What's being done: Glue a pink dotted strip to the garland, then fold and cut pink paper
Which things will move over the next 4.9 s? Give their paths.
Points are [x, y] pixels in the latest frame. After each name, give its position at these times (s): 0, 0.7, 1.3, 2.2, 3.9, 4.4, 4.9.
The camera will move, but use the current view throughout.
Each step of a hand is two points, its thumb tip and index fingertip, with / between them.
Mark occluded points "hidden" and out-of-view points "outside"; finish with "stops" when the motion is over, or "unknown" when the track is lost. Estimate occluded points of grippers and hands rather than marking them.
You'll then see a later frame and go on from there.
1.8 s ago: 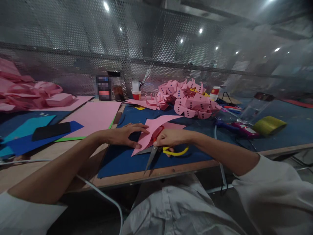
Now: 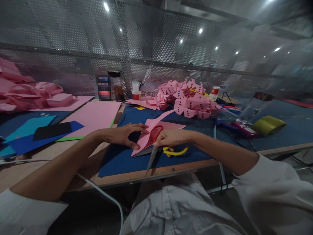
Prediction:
scissors with red and yellow handles: [160, 147] [186, 124] [141, 107] [134, 102] [95, 123] stops
pink paper triangle: [149, 131] [156, 131] [152, 132] [152, 132] [152, 132] [152, 132] [158, 131]
pink paper triangle: [169, 127] [158, 135] hidden hidden hidden hidden hidden
left hand: [138, 149]/[148, 134] [138, 149]/[148, 133] [143, 121]/[149, 120] [135, 112]/[135, 116] [123, 103]/[124, 108] [133, 111]/[133, 113] [147, 139]/[150, 129]
right hand: [152, 147]/[166, 148] [178, 118]/[183, 127] [133, 94]/[132, 100] [139, 96]/[139, 97] unknown

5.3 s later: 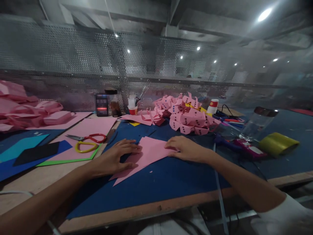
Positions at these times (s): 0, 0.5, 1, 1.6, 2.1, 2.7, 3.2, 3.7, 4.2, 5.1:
pink paper triangle: [149, 154] [150, 154] [150, 157] [150, 161] [152, 165] [154, 169] stops
left hand: [135, 165]/[142, 151] [135, 164]/[141, 154] [135, 166]/[141, 155] [136, 165]/[142, 155] [136, 168]/[143, 155] [136, 169]/[142, 157] [136, 170]/[144, 155] [137, 168]/[144, 154] [137, 167]/[144, 154] [138, 156]/[141, 151]
right hand: [168, 155]/[164, 149] [168, 159]/[166, 155] [167, 158]/[163, 150] [168, 157]/[165, 153] [167, 161]/[163, 154] [165, 162]/[163, 155] [166, 161]/[163, 155] [166, 160]/[162, 154] [166, 157]/[161, 150] [165, 165]/[158, 150]

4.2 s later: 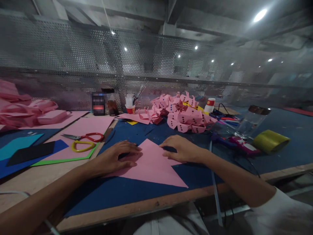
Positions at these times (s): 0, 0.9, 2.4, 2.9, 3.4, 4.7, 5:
pink paper triangle: [151, 167] [150, 167] [167, 130] [171, 125] [163, 141] [152, 149] [152, 150]
pink paper triangle: [139, 159] [138, 157] [148, 155] [114, 148] [73, 139] [80, 138] [80, 138]
left hand: [135, 165]/[142, 153] [136, 154]/[139, 149] [138, 159]/[139, 148] unknown
right hand: [163, 155]/[159, 148] [162, 163]/[156, 149] [179, 122]/[179, 123] [180, 121]/[180, 121] [171, 129]/[171, 128] [161, 161]/[162, 158] [162, 161]/[164, 158]

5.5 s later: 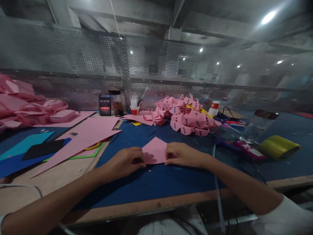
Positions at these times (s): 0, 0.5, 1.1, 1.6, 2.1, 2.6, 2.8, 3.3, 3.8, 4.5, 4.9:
left hand: [145, 164]/[144, 165] [147, 163]/[145, 166] [148, 162]/[145, 165] [147, 163]/[145, 165] [148, 162]/[145, 165] [146, 161]/[144, 164] [146, 161]/[143, 164] [149, 162]/[146, 164] [150, 161]/[147, 163] stops

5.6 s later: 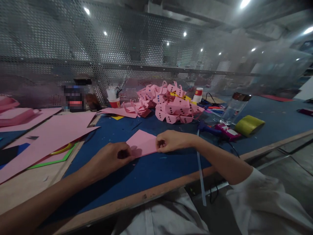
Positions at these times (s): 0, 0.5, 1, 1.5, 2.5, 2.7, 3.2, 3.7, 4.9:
left hand: [135, 156]/[130, 159] [125, 160]/[123, 161] [116, 162]/[116, 164] [115, 163]/[115, 165] [128, 160]/[126, 160] [134, 158]/[130, 160] [135, 156]/[129, 160] [140, 153]/[135, 157] [139, 153]/[136, 157]
right hand: [161, 150]/[159, 151] [163, 150]/[161, 151] [167, 149]/[164, 151] [168, 151]/[165, 151] [154, 152]/[153, 153] [154, 152]/[153, 153] [148, 153]/[149, 152] [147, 153]/[150, 152] [150, 152]/[152, 152]

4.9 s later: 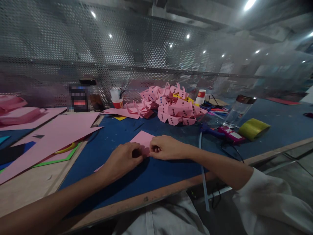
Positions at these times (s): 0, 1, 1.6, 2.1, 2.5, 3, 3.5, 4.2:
right hand: [152, 154]/[154, 153] [159, 153]/[160, 153] [164, 153]/[166, 151] [170, 152]/[170, 149] [173, 149]/[172, 150] [173, 150]/[171, 150] [173, 149]/[172, 149] [175, 149]/[174, 149]

